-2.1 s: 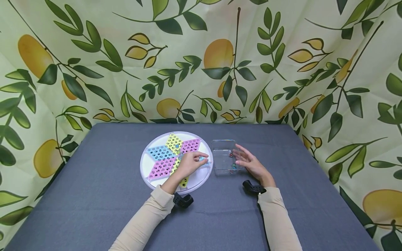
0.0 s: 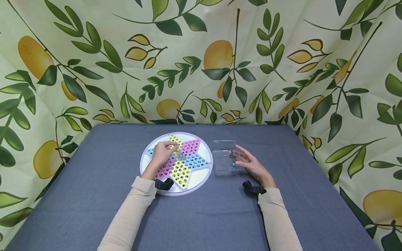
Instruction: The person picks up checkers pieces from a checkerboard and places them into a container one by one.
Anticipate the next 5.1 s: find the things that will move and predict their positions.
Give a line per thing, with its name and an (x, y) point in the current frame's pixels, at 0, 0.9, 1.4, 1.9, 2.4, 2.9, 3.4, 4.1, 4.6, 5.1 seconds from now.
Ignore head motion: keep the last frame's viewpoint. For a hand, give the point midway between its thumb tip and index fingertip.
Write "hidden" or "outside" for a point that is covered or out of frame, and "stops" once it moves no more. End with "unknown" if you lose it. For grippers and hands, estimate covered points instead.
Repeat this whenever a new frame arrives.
blue marble: (177, 147) (177, 147) (177, 146) (177, 147) (177, 146) (181, 145) (187, 145) (197, 149) (202, 152) (206, 153)
left hand: (179, 146) (178, 145) (178, 147) (178, 148) (178, 147) (183, 145) (188, 146) (198, 151) (204, 154) (208, 155)

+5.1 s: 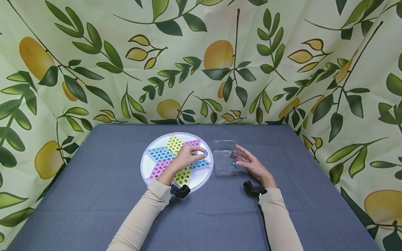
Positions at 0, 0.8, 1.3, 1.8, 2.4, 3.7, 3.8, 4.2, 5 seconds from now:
blue marble: (206, 153) (214, 159) (217, 163) (217, 164) (234, 166) stops
left hand: (208, 155) (216, 161) (220, 165) (220, 166) (218, 165) (200, 156) (197, 155) (191, 152) (180, 150)

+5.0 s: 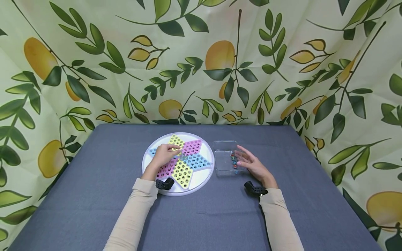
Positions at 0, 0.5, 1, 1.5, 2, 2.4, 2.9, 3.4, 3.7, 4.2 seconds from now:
yellow-green marble: (180, 152) (180, 152) (180, 152) (180, 151) (184, 149) (188, 149) (194, 151) (200, 153) (205, 155) (212, 159)
left hand: (181, 150) (182, 152) (182, 153) (181, 152) (185, 150) (189, 150) (195, 152) (202, 155) (207, 158) (214, 161)

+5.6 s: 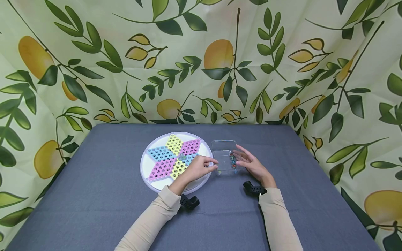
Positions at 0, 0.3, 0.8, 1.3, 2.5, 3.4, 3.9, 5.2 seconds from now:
light blue glass marble: (181, 158) (181, 158) hidden hidden (181, 158) (181, 158) (186, 155) (213, 160)
left hand: (220, 167) (216, 165) (208, 160) (197, 156) (182, 159) (181, 160) (187, 158) (215, 163)

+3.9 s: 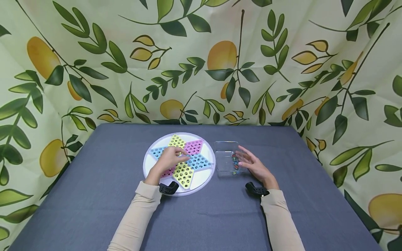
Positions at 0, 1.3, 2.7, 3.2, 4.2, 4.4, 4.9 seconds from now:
light blue glass marble: (188, 155) (215, 160) (219, 167) (229, 174) stops
left hand: (190, 158) (218, 163) (221, 166) (216, 163) (202, 157) (199, 156) (193, 154)

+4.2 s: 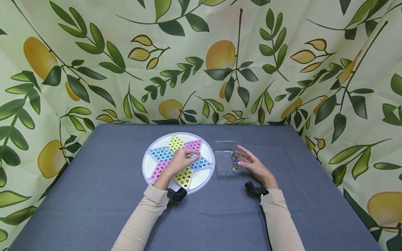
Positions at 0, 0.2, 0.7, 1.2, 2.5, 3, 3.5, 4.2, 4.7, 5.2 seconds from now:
clear glass marble: hidden hidden hidden (185, 158) (184, 155) (186, 153) (195, 153) (208, 157) (210, 157) (213, 159)
left hand: (201, 157) (199, 156) (192, 154) (187, 154) (185, 156) (187, 154) (195, 155) (209, 159) (212, 159) (215, 161)

